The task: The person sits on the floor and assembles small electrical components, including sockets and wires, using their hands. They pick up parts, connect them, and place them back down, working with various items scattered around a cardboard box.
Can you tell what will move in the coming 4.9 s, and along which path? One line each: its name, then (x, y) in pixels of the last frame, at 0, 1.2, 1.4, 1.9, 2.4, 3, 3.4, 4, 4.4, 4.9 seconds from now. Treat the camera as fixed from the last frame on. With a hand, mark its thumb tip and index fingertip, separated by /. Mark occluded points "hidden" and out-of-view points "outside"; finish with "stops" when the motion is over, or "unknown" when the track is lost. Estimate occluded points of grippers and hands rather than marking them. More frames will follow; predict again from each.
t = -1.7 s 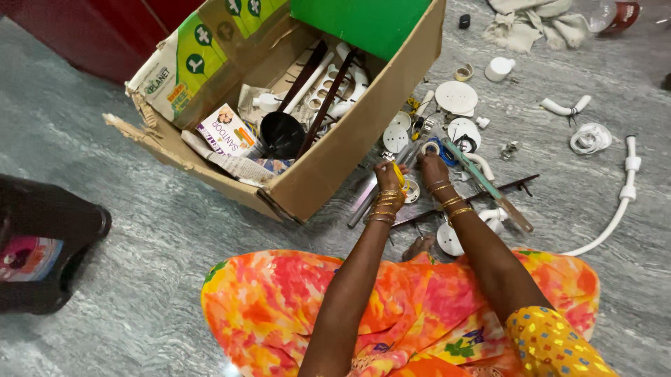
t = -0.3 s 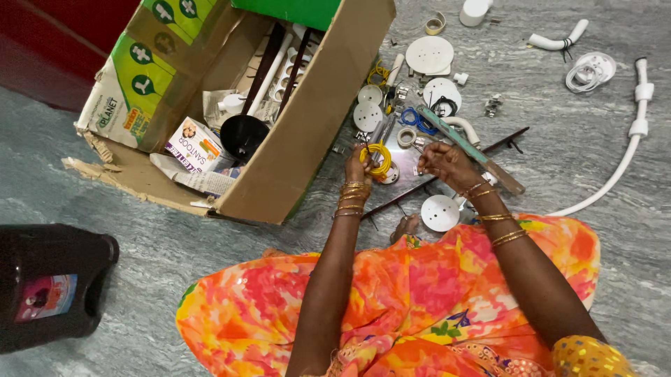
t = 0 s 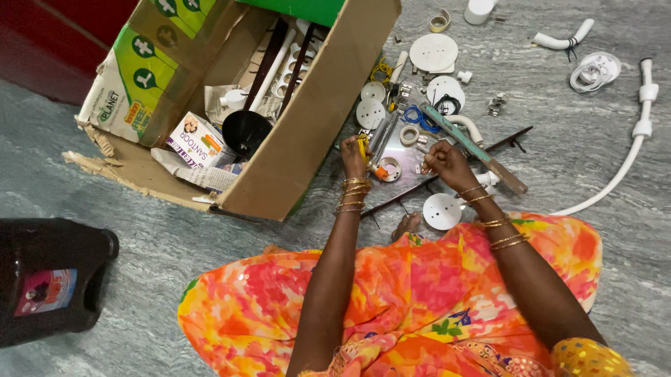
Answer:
coil of yellow wire: (363, 148) (376, 161) stops
round white lamp socket: (389, 170) (411, 146) (401, 155) (393, 151) (404, 160) (404, 160) (408, 161) (410, 157) (413, 155) (415, 136)
left hand: (353, 137)/(360, 138) (403, 142)/(403, 137) (380, 139)/(393, 138) (371, 132)/(402, 136) (382, 137)/(412, 146) (383, 138)/(411, 149) (389, 140)/(412, 152) (395, 139)/(404, 141) (432, 167)/(420, 134) (408, 140)/(405, 128)
right hand: (426, 157)/(429, 158) (424, 158)/(432, 152) (409, 173)/(410, 165) (424, 155)/(427, 145) (427, 152)/(429, 144) (423, 155)/(428, 149) (424, 153)/(434, 160) (427, 155)/(432, 156) (438, 155)/(441, 170) (441, 146)/(433, 153)

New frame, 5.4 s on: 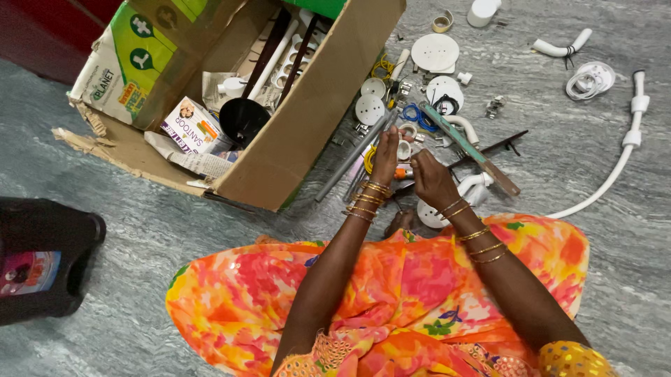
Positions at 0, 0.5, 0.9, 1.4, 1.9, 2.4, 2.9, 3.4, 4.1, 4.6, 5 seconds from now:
round white lamp socket: (404, 150) (414, 147) (413, 155) (387, 151) (390, 170) (414, 151) (387, 161) (419, 140) (418, 159) (432, 151) (420, 157)
left hand: (391, 132)/(404, 136) (419, 158)/(421, 136) (390, 134)/(403, 143) (363, 134)/(381, 130) (388, 128)/(413, 136) (392, 138)/(411, 155) (358, 128)/(389, 135) (398, 139)/(409, 152) (415, 147)/(409, 140) (422, 165)/(415, 155) (402, 146)/(411, 165)
right hand: (412, 161)/(415, 162) (415, 157)/(416, 175) (428, 148)/(429, 149) (400, 173)/(399, 170) (396, 176)/(393, 183) (428, 147)/(428, 151) (397, 174)/(395, 174) (435, 146)/(435, 149) (429, 154)/(429, 154) (442, 143)/(440, 150) (432, 153)/(433, 154)

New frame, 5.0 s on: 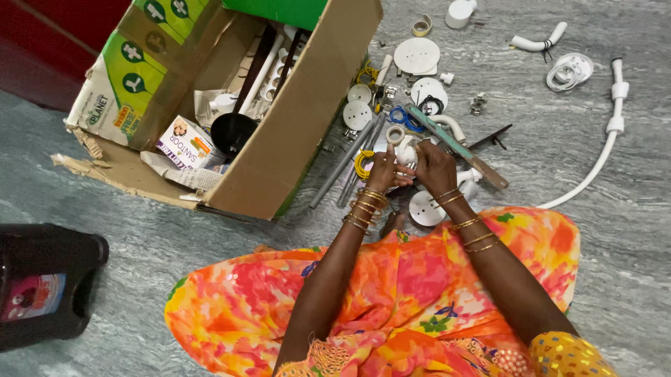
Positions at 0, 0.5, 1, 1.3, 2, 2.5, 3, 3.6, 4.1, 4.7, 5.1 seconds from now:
round white lamp socket: (407, 154) (383, 152) (380, 162) (400, 153) (394, 148) (364, 152) (337, 139) stops
white round cover plate with holes: (427, 208) (427, 208) (427, 208) (427, 208) (427, 208) (427, 208) (427, 208) (427, 208) (429, 207) (417, 159) (422, 156)
left hand: (390, 144)/(401, 162) (352, 140)/(382, 142) (352, 129)/(392, 134) (406, 153)/(401, 140) (388, 149)/(384, 153) (362, 140)/(362, 150) (348, 141)/(346, 142) (436, 184)/(430, 186) (426, 229)/(420, 224) (425, 228)/(412, 218) (435, 232)/(425, 222)
right hand: (419, 149)/(420, 150) (394, 165)/(394, 161) (388, 171)/(386, 181) (409, 149)/(408, 150) (404, 150)/(398, 152) (415, 148)/(418, 147) (420, 169)/(420, 164) (463, 141)/(474, 152) (452, 187)/(454, 182) (433, 157)/(432, 157) (436, 152)/(437, 143)

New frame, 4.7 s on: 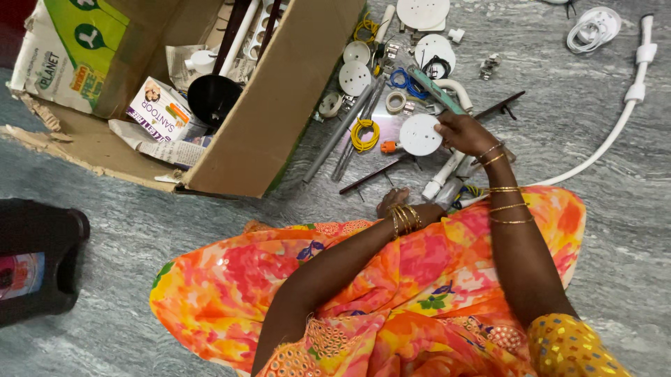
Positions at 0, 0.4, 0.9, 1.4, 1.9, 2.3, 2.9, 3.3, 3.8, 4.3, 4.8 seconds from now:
white round cover plate with holes: (420, 134) (426, 129) (427, 121) (422, 133) stops
small roll of masking tape: (395, 102) (395, 102) (395, 102) (395, 102) (395, 102) (395, 102) (404, 100) (418, 124) (426, 141) (403, 129) (405, 122)
left hand: (424, 203)/(411, 192) (434, 207)/(424, 196) (454, 196)/(449, 205) (390, 124)/(389, 121) (366, 120)/(361, 121) (395, 121)/(384, 109) (404, 111)/(401, 86) (412, 142)/(411, 112) (422, 160)/(422, 128) (409, 141)/(401, 113) (403, 139)/(398, 104)
right hand: (437, 128)/(436, 128) (440, 122)/(442, 112) (444, 121)/(447, 99) (442, 113)/(456, 86) (467, 113)/(480, 89) (469, 106)/(472, 99) (444, 103)/(447, 92) (427, 112)/(428, 98) (431, 119)/(433, 101) (425, 121)/(428, 119) (409, 132)/(412, 124)

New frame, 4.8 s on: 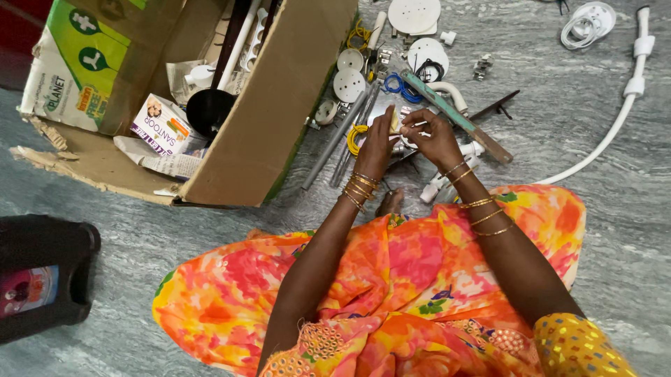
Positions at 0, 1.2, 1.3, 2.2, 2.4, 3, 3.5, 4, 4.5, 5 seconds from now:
small roll of masking tape: (395, 123) (397, 126) (394, 125) (402, 121) (397, 124) (393, 127) (397, 127) (403, 125) (381, 144) (393, 128)
small torn piece of tape: hidden hidden hidden hidden hidden hidden hidden hidden (476, 85) (508, 52)
left hand: (398, 140)/(391, 106) (397, 138)/(391, 102) (396, 137)/(390, 102) (360, 110)/(347, 97) (398, 133)/(387, 120) (400, 136)/(392, 130) (403, 134)/(397, 131) (408, 129)/(407, 132) (383, 139)/(377, 142) (489, 42)/(488, 46)
right hand: (404, 133)/(406, 125) (411, 122)/(414, 115) (413, 120)/(419, 110) (413, 120)/(417, 117) (407, 124)/(413, 118) (407, 134)/(402, 128) (409, 129)/(410, 128) (414, 117)/(419, 119) (481, 79)/(483, 80) (519, 41)/(519, 42)

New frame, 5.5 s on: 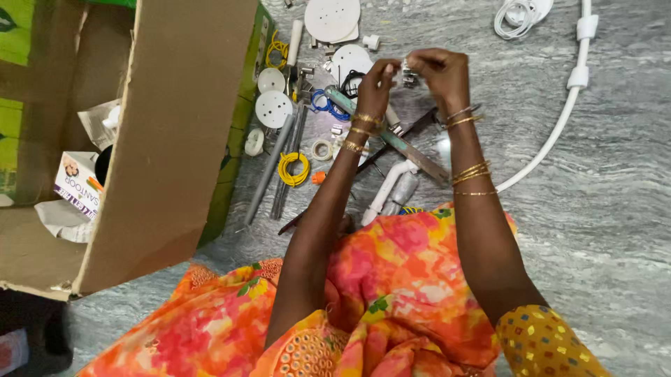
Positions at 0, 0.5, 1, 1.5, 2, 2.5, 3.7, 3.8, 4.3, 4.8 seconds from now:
small torn piece of tape: (404, 66) (360, 133) (343, 150) (330, 144) (330, 142) (331, 145) (319, 132) (321, 131) (313, 142) (310, 139)
small metal screw: hidden hidden hidden hidden (330, 57) hidden (319, 128) (323, 131) (322, 140) (321, 137)
left hand: (390, 66)/(396, 64) (349, 132)/(352, 130) (344, 150)/(347, 143) (323, 139)/(319, 139) (314, 134)/(328, 138) (325, 140)/(329, 136) (312, 133)/(315, 126) (316, 136)/(318, 128) (313, 145)/(318, 137) (308, 140)/(312, 134)
right hand: (410, 59)/(413, 52) (357, 137)/(357, 99) (333, 154)/(317, 116) (324, 55)/(319, 53) (338, 49)/(333, 50) (326, 44)/(325, 41) (317, 138)/(315, 119) (320, 144)/(316, 125) (326, 145)/(326, 136) (330, 143)/(330, 134)

